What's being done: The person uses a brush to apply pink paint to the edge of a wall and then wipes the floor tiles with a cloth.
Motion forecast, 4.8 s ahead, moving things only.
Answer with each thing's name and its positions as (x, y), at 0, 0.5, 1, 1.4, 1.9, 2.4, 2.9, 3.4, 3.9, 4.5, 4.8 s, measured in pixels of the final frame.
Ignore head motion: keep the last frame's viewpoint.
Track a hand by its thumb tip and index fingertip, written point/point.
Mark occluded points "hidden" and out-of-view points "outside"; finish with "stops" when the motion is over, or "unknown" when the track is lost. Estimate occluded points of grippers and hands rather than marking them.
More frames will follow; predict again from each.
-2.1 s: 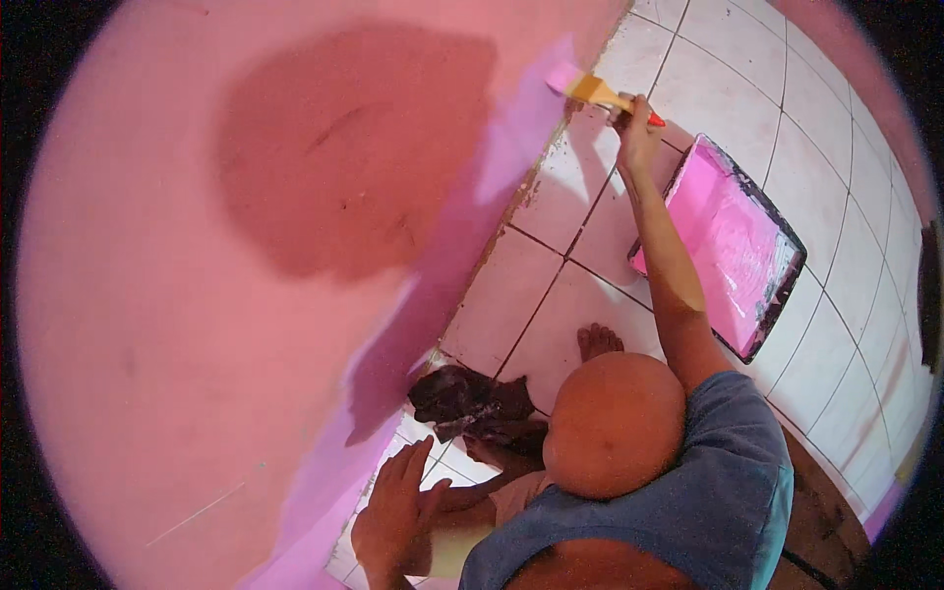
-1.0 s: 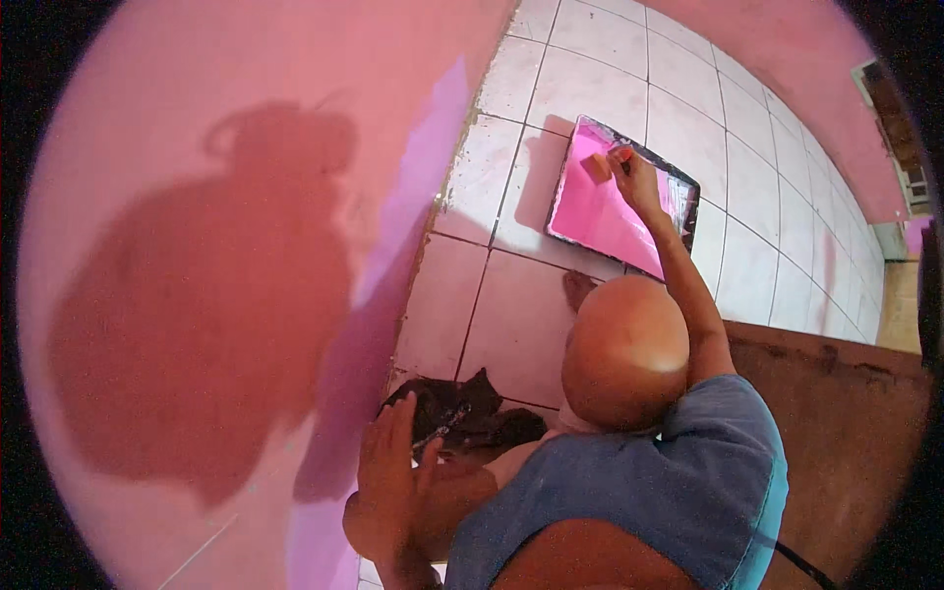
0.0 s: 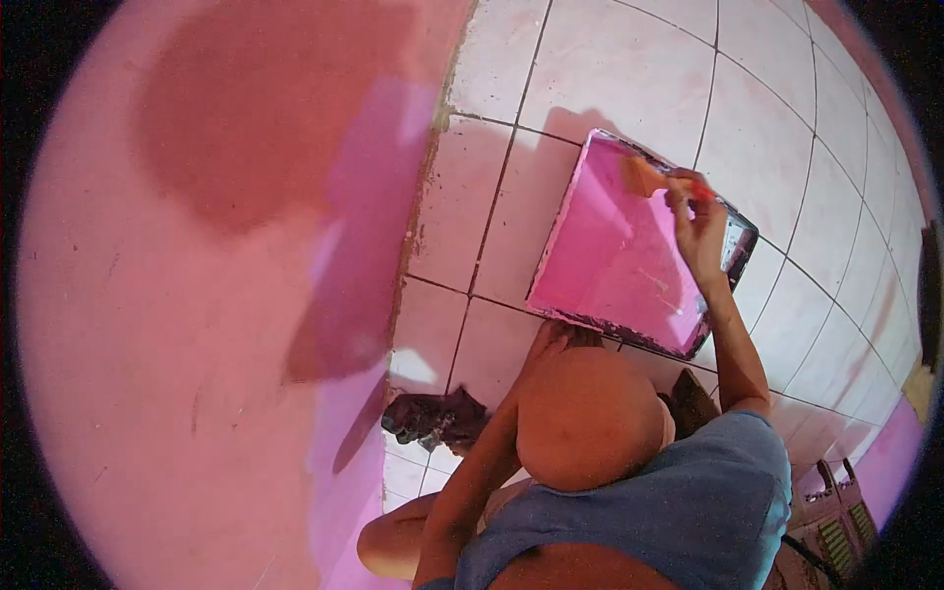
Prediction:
yellow paintbrush with red handle tip: (656, 181) (679, 197) (664, 188) (683, 157) (690, 144) (495, 80) (462, 72) (462, 54) (458, 42) (485, 71) (468, 81)
black tray of pink paint: (639, 245) (651, 230) (651, 179) (666, 173) stops
left hand: (560, 335)/(559, 319) (587, 301)/(576, 284) (585, 244)/(577, 228) (592, 227)/(583, 207) (533, 302)/(534, 271) (410, 477)/(396, 448) (409, 463)/(388, 434) (422, 462)/(402, 431) stops
right hand: (671, 187)/(668, 178) (704, 197)/(694, 194) (676, 203)/(676, 191) (725, 168)/(706, 162) (728, 158)/(708, 150) (524, 69)/(509, 71) (500, 63)/(488, 63) (499, 49)/(484, 52) (506, 33)/(487, 36) (510, 58)/(502, 61) (484, 66)/(483, 68)

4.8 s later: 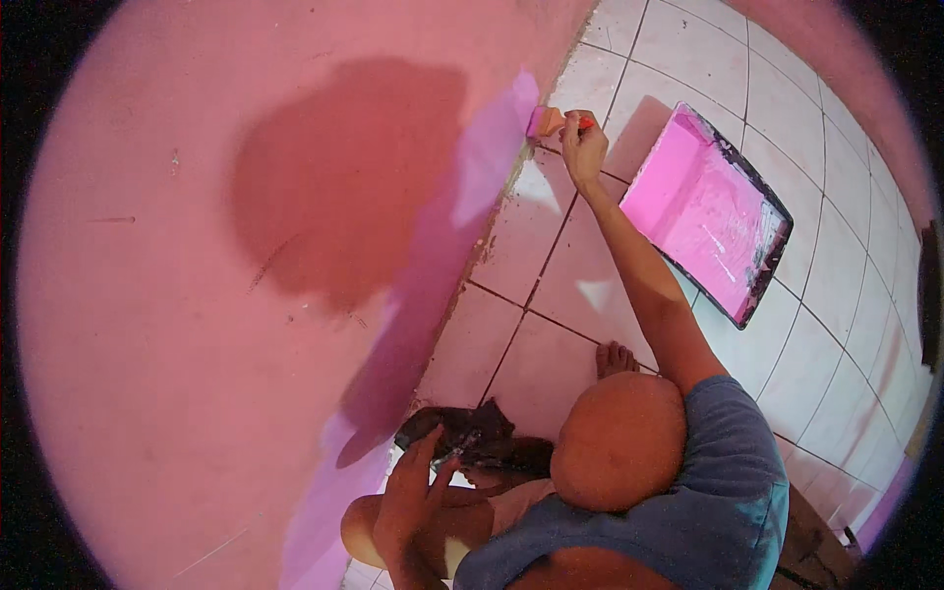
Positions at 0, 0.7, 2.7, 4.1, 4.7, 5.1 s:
yellow paintbrush with red handle tip: (556, 122) (566, 117) (558, 60) (565, 83) (588, 73) (585, 74)
right hand: (572, 112)/(569, 115) (587, 110)/(578, 112) (590, 52)/(583, 57) (588, 72)/(585, 78) (618, 73)/(601, 74) (608, 70)/(597, 73)

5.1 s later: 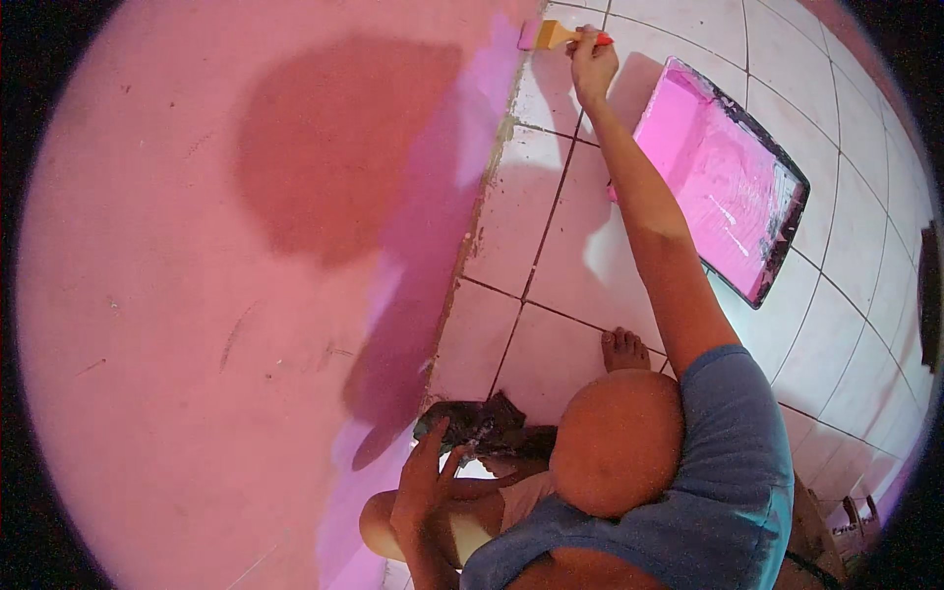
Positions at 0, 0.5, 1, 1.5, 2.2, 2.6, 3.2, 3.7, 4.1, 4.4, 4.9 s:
yellow paintbrush with red handle tip: (561, 35) (557, 41) (556, 23) (549, 22) (532, 99) (565, 57) (525, 33) (524, 11) (539, 27) (561, 21) (566, 21)
right hand: (586, 28)/(574, 33) (581, 34)/(570, 38) (598, 23)/(577, 24) (596, 27)/(574, 29) (558, 86)/(542, 93) (591, 58)/(576, 57) (550, 24)/(542, 28) (565, 6)/(549, 10) (554, 13)/(551, 18) (590, 4)/(572, 14) (586, 7)/(572, 17)

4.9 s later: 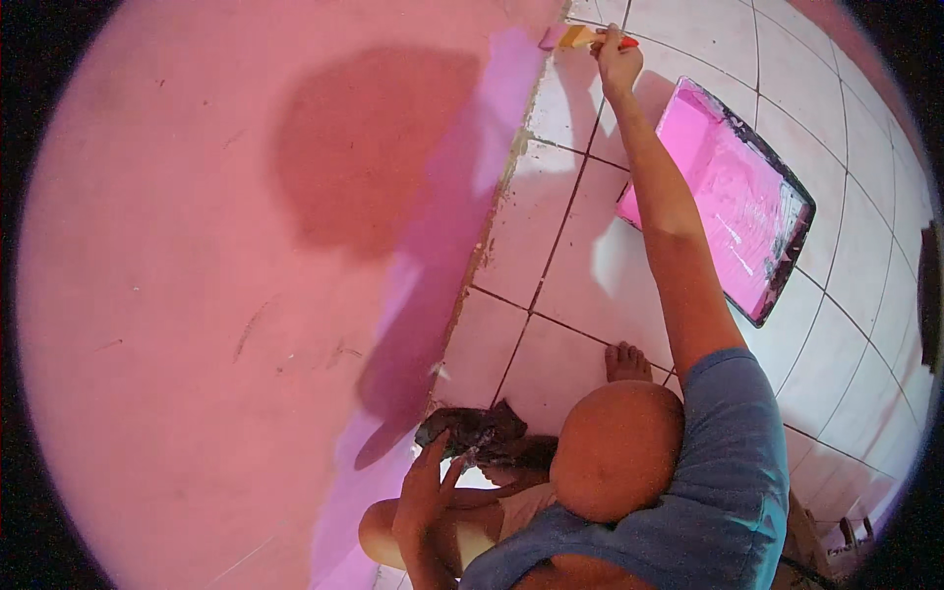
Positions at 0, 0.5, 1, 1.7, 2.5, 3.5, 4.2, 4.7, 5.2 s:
yellow paintbrush with red handle tip: (584, 37) (571, 44) (562, 21) (585, 32) (582, 41) (554, 13) (555, 19) outside (529, 46)
right hand: (604, 24)/(590, 34) (585, 28)/(581, 35) (604, 21)/(583, 20) (608, 16)/(593, 22) (598, 32)/(590, 39) (598, 18)/(577, 18) (598, 22)/(581, 26) (589, 2)/(569, 2) (560, 35)/(546, 39)

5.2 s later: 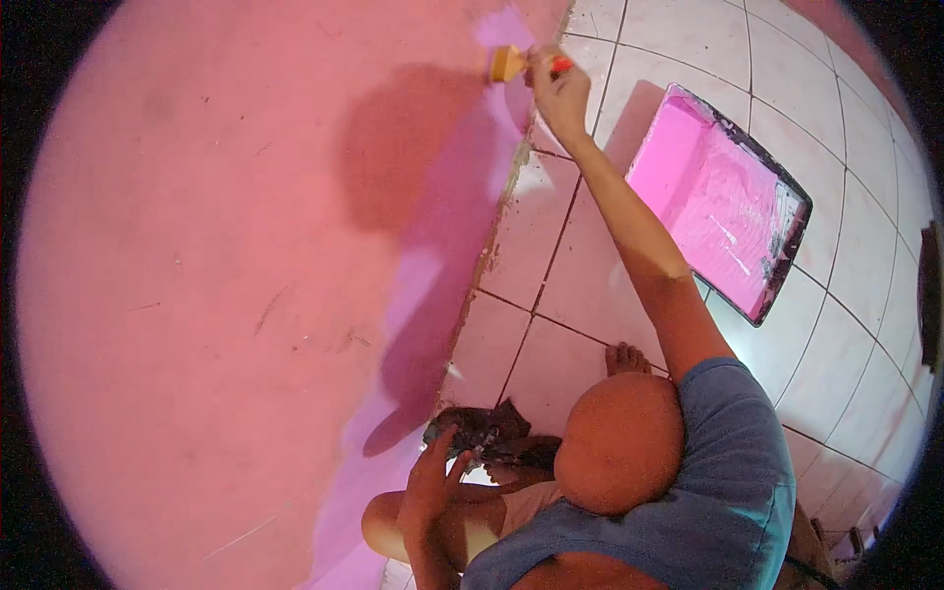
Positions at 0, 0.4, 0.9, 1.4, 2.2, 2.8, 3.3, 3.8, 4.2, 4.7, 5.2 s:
yellow paintbrush with red handle tip: (521, 63) (547, 88) (525, 79) (516, 56) (522, 53) (522, 49) (504, 78) (538, 128) (532, 97) (525, 17) (528, 29)
right hand: (547, 52)/(536, 56) (572, 74)/(563, 80) (567, 73)/(551, 82) (559, 65)/(538, 69) (565, 60)/(547, 58) (566, 64)/(544, 62) (534, 70)/(525, 75) (544, 114)/(543, 116) (564, 94)/(549, 96) (568, 21)/(549, 30) (557, 26)/(548, 32)

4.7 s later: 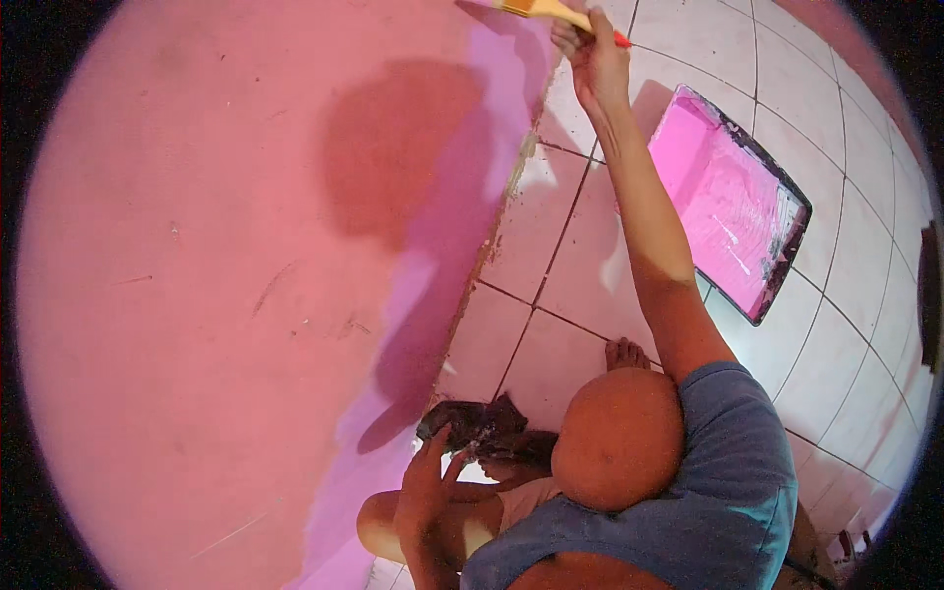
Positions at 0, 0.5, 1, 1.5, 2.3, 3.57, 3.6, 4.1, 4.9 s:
yellow paintbrush with red handle tip: (547, 7) (547, 20) (566, 45) (583, 45) (559, 25) (539, 48) (533, 39) (576, 74) (560, 26)
right hand: (589, 16)/(570, 23) (577, 20)/(567, 25) (570, 32)/(571, 43) (596, 30)/(591, 40) (568, 12)/(569, 26) (563, 40)/(557, 44) (561, 32)/(553, 35) (588, 63)/(582, 72) (582, 16)/(575, 22)

